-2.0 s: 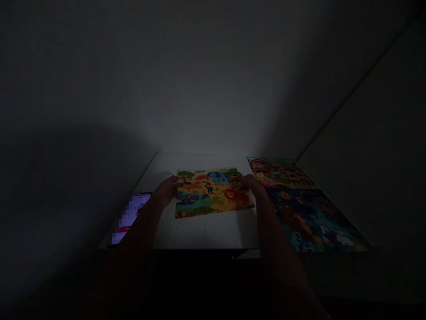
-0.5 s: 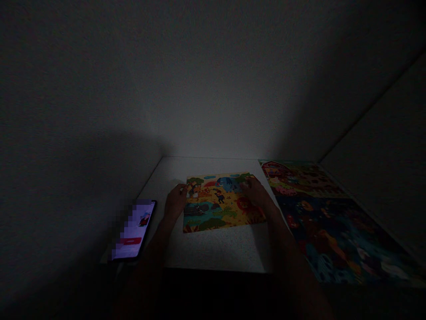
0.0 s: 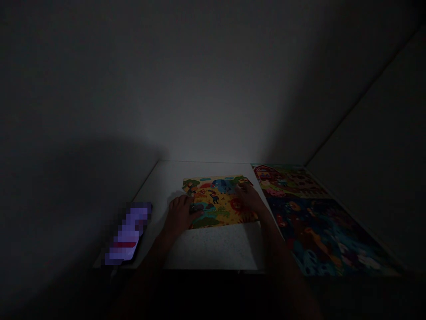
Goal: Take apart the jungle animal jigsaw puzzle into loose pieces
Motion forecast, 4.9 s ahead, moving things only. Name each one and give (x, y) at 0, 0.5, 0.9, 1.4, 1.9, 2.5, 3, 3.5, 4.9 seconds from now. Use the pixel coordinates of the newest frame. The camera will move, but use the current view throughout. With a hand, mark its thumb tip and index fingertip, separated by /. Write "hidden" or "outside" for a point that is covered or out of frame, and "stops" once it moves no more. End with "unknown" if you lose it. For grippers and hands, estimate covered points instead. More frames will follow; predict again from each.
left hand: (200, 211)/(195, 200) (200, 203)/(204, 199) (200, 197)/(200, 192) (190, 207)/(188, 201) (170, 214)/(174, 208) (200, 218)/(193, 209) (183, 225)/(180, 213) (213, 218)/(209, 206) (197, 217)/(207, 213)
right hand: (235, 188)/(235, 187) (241, 212)/(242, 203) (247, 211)/(249, 204) (260, 211)/(262, 204) (261, 223)/(260, 220) (254, 221)/(250, 217) (240, 208)/(239, 208) (234, 210)/(235, 210) (242, 218)/(242, 212)

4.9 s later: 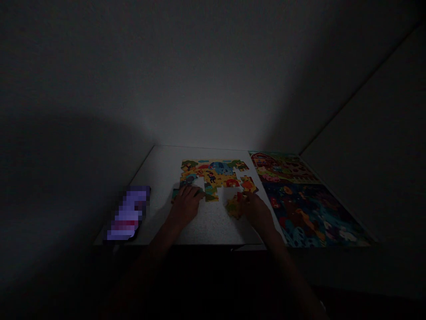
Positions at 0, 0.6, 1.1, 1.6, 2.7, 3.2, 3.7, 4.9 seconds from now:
jungle animal jigsaw puzzle: (216, 179) (215, 179) (215, 178) (216, 180) (215, 184) stops
left hand: (196, 199)/(206, 195) (212, 183)/(210, 179) (213, 176)/(212, 180) (209, 184)/(212, 185) (196, 172)/(197, 168) (189, 155)/(187, 160) (202, 162)/(199, 163) (206, 168)/(204, 166)

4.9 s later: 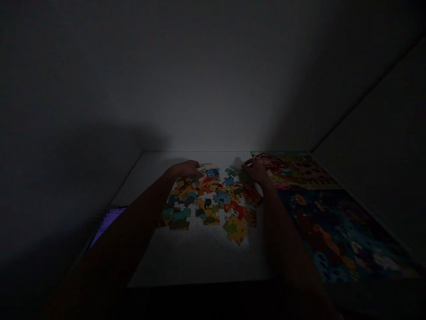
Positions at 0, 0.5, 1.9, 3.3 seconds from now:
left hand: (201, 176)/(199, 173) (193, 161)/(191, 164) (201, 188)/(201, 181) (203, 221)/(203, 201)
right hand: (241, 165)/(243, 165) (217, 173)/(219, 174) (222, 174)/(224, 175) (224, 199)/(229, 184)

